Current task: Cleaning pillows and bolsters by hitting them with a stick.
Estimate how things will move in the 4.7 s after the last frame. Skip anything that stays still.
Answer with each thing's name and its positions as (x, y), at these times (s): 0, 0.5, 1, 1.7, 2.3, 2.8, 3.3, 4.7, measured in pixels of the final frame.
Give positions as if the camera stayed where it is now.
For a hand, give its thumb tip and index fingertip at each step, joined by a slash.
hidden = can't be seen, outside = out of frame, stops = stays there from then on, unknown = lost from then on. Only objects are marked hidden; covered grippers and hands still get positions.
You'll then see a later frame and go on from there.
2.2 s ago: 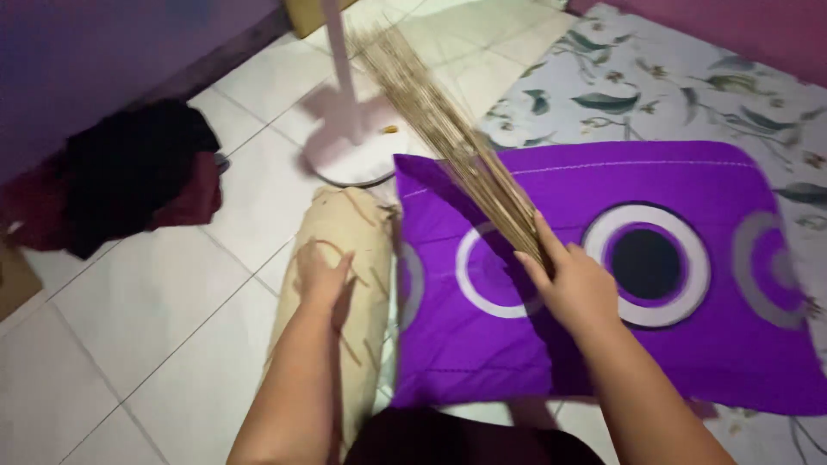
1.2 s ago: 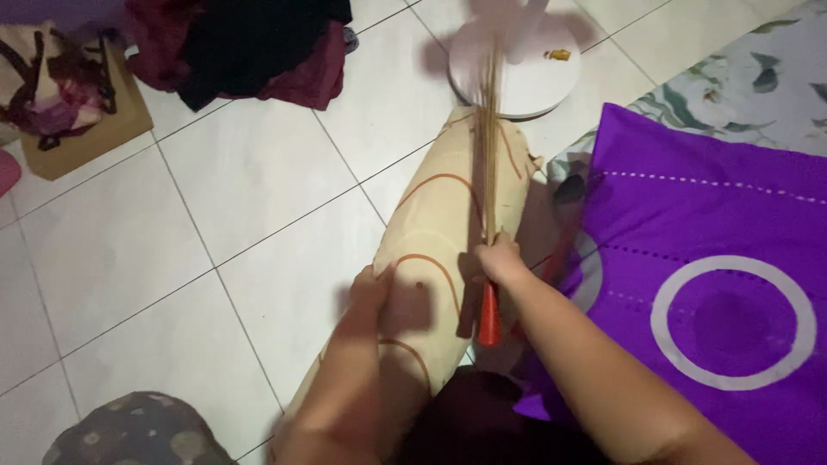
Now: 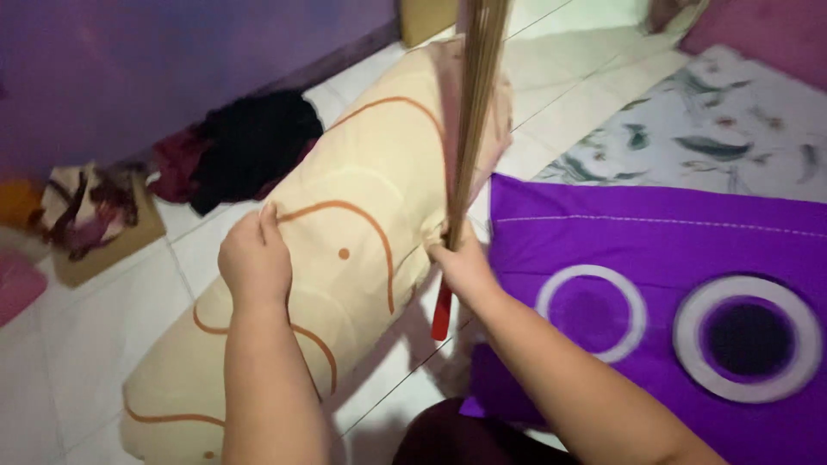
stick broom with red handle: (468, 155) outside (807, 276) outside outside outside (687, 213) outside
cream patterned bolster: (339, 256) (764, 264) (753, 307) (756, 305) (757, 295) (751, 275) (776, 309) (784, 244)
left hand: (269, 208)/(273, 225) (803, 174)/(768, 177) (724, 280)/(717, 236) (705, 354)/(686, 229) (712, 342)/(696, 224) (655, 265)/(622, 169) (489, 203)/(437, 208) (550, 219)/(499, 171)
right hand: (429, 246)/(439, 226) outside outside outside outside outside/(813, 364) (701, 273)/(686, 261) (826, 245)/(786, 255)

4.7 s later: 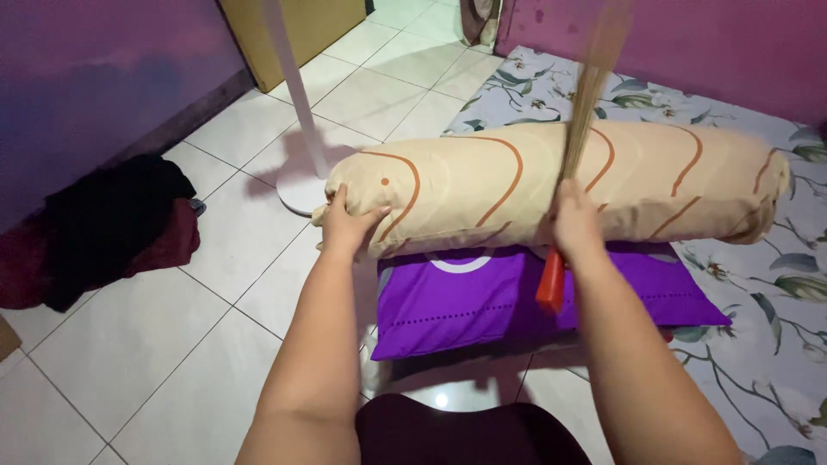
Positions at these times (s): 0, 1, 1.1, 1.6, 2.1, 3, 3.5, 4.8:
stick broom with red handle: (578, 136) (518, 172) (515, 170) (516, 168) (500, 177) (646, 213) (485, 211) (716, 243)
cream patterned bolster: (549, 187) (553, 192) (550, 190) (550, 190) (549, 190) (538, 193) (538, 189) (521, 206)
left hand: (390, 215)/(340, 186) (403, 211)/(394, 201) (380, 208)/(376, 206) (322, 202)/(332, 214) (304, 194)/(359, 214) (383, 217)/(392, 183) (402, 209)/(382, 199) (551, 237)/(541, 177)
right hand: (565, 181)/(553, 195) (513, 216)/(538, 189) (512, 217)/(535, 191) (510, 216)/(533, 191) (500, 213)/(504, 197) (674, 246)/(644, 250) (524, 240)/(506, 255) (731, 299)/(697, 302)

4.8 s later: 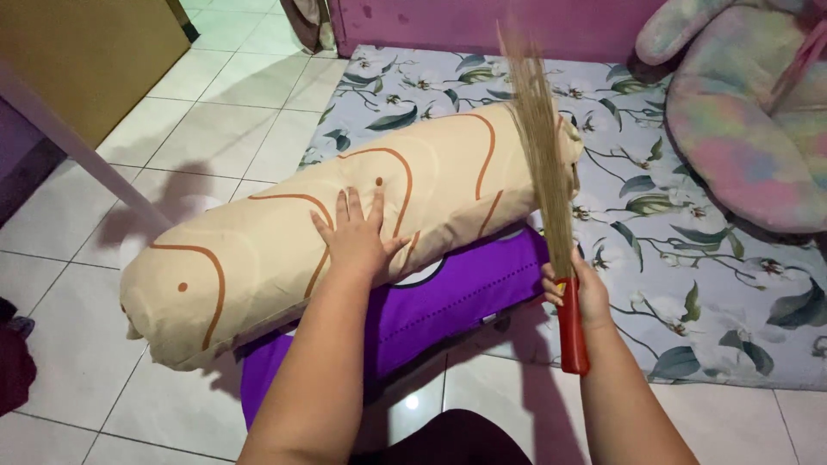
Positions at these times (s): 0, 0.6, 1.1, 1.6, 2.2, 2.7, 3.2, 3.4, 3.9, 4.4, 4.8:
stick broom with red handle: (553, 200) (509, 197) (613, 206) (562, 170) (529, 100) (414, 105) (420, 107) (428, 107) (417, 130) (433, 140) (446, 149)
cream patterned bolster: (368, 220) (368, 220) (366, 215) (367, 210) (372, 207) (374, 217) (373, 220) (377, 224) (370, 238) (369, 241) (379, 246)
left hand: (409, 242)/(379, 185) (414, 265)/(382, 189) (408, 266)/(381, 188) (408, 263)/(378, 185) (313, 197)/(279, 147) (319, 212)/(286, 189) (405, 190)/(383, 149) (409, 197)/(387, 157) (379, 267)/(382, 187) (387, 270)/(389, 190) (399, 278)/(404, 199)
right hand: (578, 248)/(554, 259) (525, 243)/(511, 250) (570, 245)/(609, 253) (524, 196)/(564, 184) (502, 182)/(551, 140) (429, 173)/(435, 143) (425, 181)/(439, 149) (430, 192)/(444, 158) (417, 213)/(435, 180) (422, 225)/(448, 200) (436, 236)/(460, 208)

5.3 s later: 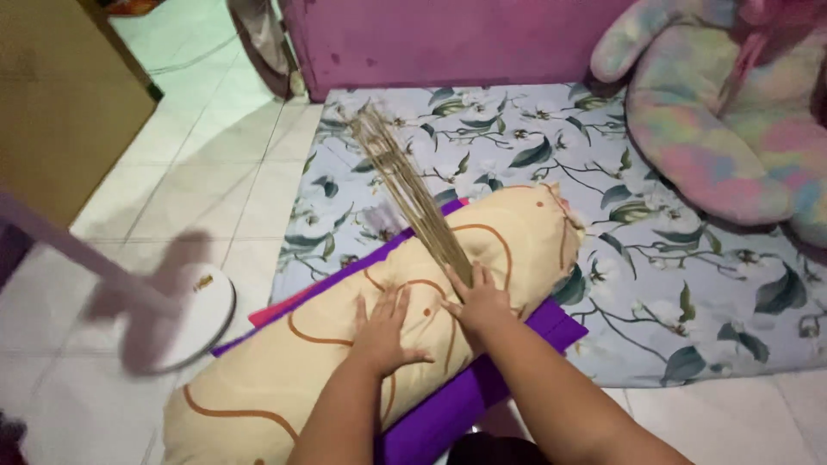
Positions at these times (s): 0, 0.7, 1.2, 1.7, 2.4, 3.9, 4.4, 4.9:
stick broom with red handle: (429, 226) (442, 249) (438, 265) (626, 324) (660, 464) (660, 464) (660, 464) hidden
cream patterned bolster: (398, 329) (406, 348) (414, 367) (409, 339) (415, 350) outside outside outside
purple pillow with circles: (452, 403) (452, 403) (452, 403) (452, 403) (452, 403) (579, 415) (663, 438) (663, 438)
left hand: (431, 359)/(405, 284) (451, 363)/(423, 292) (442, 375)/(428, 311) (446, 322)/(410, 271) (404, 322)/(354, 272) (771, 237)/(674, 205) (685, 92)/(610, 98) (796, 31)/(720, 34)
right hand: (445, 303)/(449, 261) (463, 312)/(465, 274) (478, 340)/(474, 293) (555, 337)/(585, 303) (472, 357)/(474, 362) outside outside outside

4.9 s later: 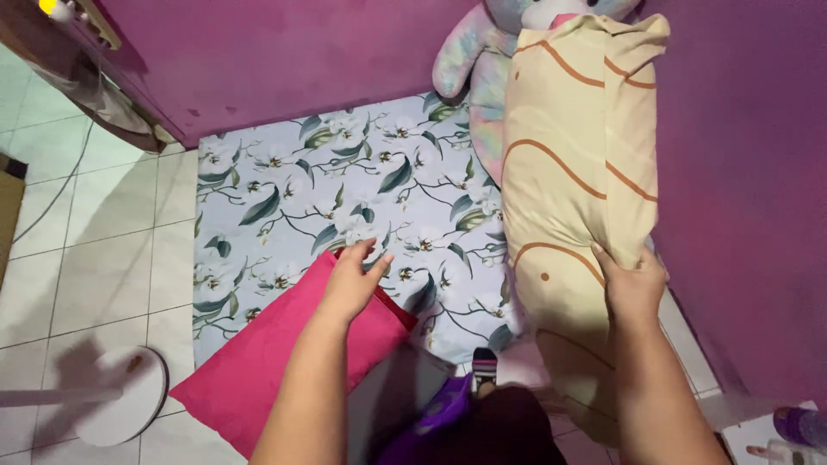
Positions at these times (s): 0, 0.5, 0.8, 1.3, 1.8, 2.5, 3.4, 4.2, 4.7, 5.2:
cream patterned bolster: (581, 232) (539, 189) (508, 183) (467, 176) stops
pink pillow: (295, 362) (295, 362) (295, 362) (295, 362) (295, 362) (306, 346) (347, 306) (433, 191) (446, 188) (420, 167)
left hand: (390, 258)/(372, 240) (416, 199)/(399, 190) (425, 186)/(408, 183) (386, 236)/(370, 236) (322, 334)/(306, 338) (298, 403)/(283, 415) (293, 369)/(308, 359) (379, 179)/(349, 205) (392, 162)/(366, 180) (362, 128)/(342, 148)
right hand: (594, 247)/(611, 242) (564, 178)/(573, 172) (569, 135)/(579, 134) (494, 187)/(500, 174) (401, 259)/(405, 253) (368, 327)/(387, 288) (369, 259)/(368, 262) (538, 146)/(531, 146) (548, 133)/(551, 133) (495, 99)/(494, 105)

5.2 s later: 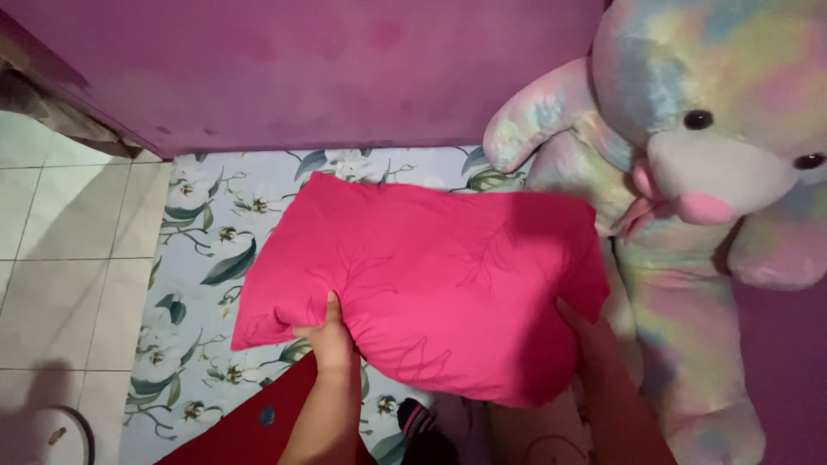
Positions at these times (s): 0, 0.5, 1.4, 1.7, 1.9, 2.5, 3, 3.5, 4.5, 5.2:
pink pillow: (433, 284) (431, 208) (419, 185) stops
red pillow with rose: (252, 433) (252, 433) (252, 433) (252, 433) (252, 433) (252, 433) (252, 433) outside (262, 464) (212, 211)
left hand: (331, 298)/(300, 311) (338, 217)/(312, 228) (352, 264)/(333, 270) (330, 275)/(311, 281) (304, 304)/(288, 312) outside outside outside outside (177, 290)/(172, 291)
right hand: (561, 303)/(558, 290) (556, 196)/(561, 183) (520, 210)/(523, 208) (476, 202)/(476, 196) (433, 206)/(431, 200) (293, 315)/(294, 305) (243, 407)/(261, 387) (275, 430)/(267, 398) (248, 401)/(255, 388) (205, 145)/(224, 136)

